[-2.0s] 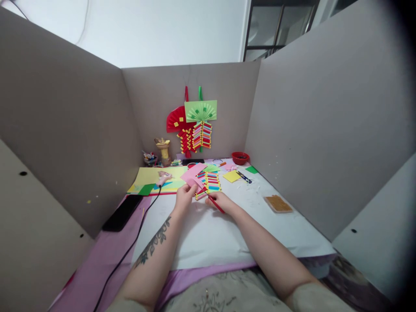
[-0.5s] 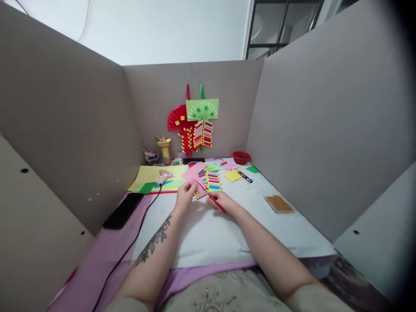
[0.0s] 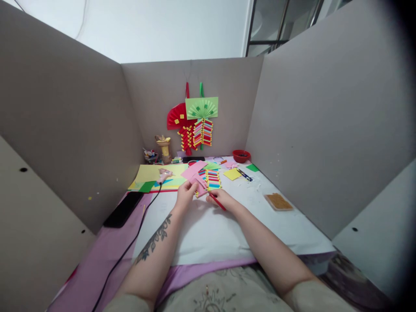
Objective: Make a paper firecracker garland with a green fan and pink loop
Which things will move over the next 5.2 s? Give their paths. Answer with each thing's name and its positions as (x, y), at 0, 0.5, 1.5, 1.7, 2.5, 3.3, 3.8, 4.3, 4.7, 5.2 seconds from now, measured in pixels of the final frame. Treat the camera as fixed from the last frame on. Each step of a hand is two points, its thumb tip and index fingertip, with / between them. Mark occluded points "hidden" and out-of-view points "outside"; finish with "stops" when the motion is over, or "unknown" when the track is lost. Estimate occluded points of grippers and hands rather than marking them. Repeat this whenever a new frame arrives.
small pink paper piece: (198, 185) (197, 183) (191, 178) (191, 178) (192, 179) (194, 180) (196, 182) (198, 184) stops

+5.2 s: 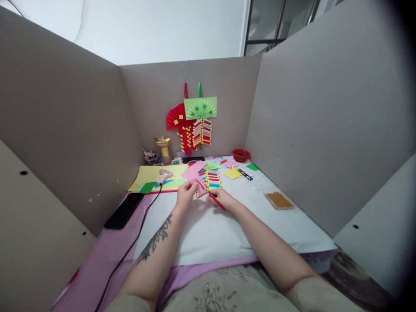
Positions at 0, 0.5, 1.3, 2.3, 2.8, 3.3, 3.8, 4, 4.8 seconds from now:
small pink paper piece: (199, 185) (187, 179) (191, 179) (191, 180) (192, 180) (193, 180) (194, 181) stops
left hand: (197, 184)/(197, 189) (187, 178)/(188, 182) (190, 179)/(192, 182) (191, 180)/(193, 183) (192, 180)/(193, 183) (193, 180)/(194, 185) stops

